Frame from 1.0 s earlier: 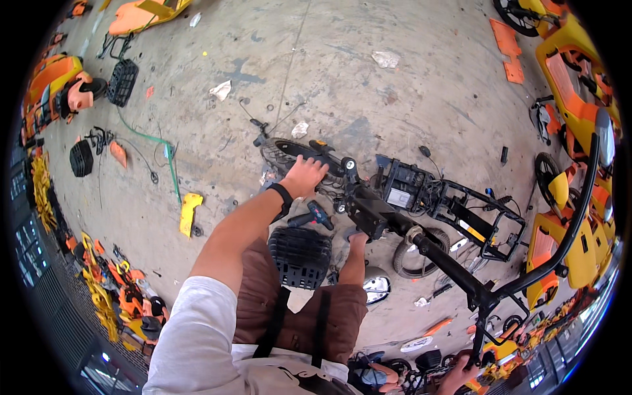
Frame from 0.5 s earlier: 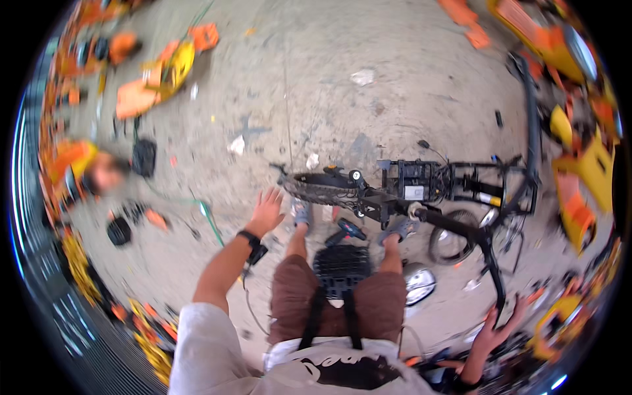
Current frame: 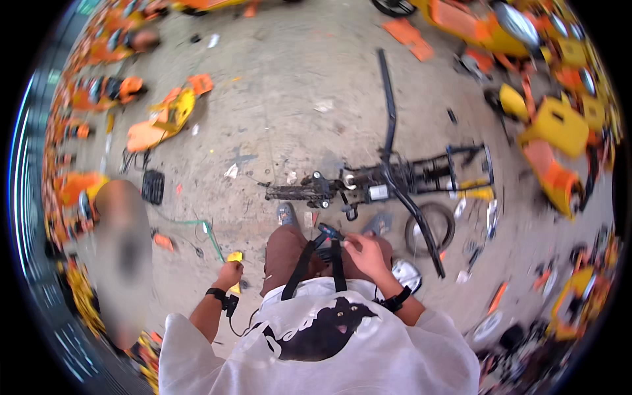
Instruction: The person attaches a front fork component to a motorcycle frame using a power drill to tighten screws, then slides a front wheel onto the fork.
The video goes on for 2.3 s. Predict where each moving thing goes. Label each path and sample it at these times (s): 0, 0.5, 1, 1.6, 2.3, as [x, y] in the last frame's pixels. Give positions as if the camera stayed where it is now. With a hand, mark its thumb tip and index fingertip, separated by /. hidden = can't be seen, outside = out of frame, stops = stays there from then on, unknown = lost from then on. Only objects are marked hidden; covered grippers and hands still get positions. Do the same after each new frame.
left hand: [241, 265]/[244, 262] [257, 288]/[258, 282] [248, 261]/[252, 255] [245, 222]/[248, 221] [240, 239]/[244, 232]
right hand: [355, 242]/[353, 234] [396, 241]/[395, 230] [405, 258]/[406, 248] [365, 311]/[371, 307] [370, 302]/[372, 296]

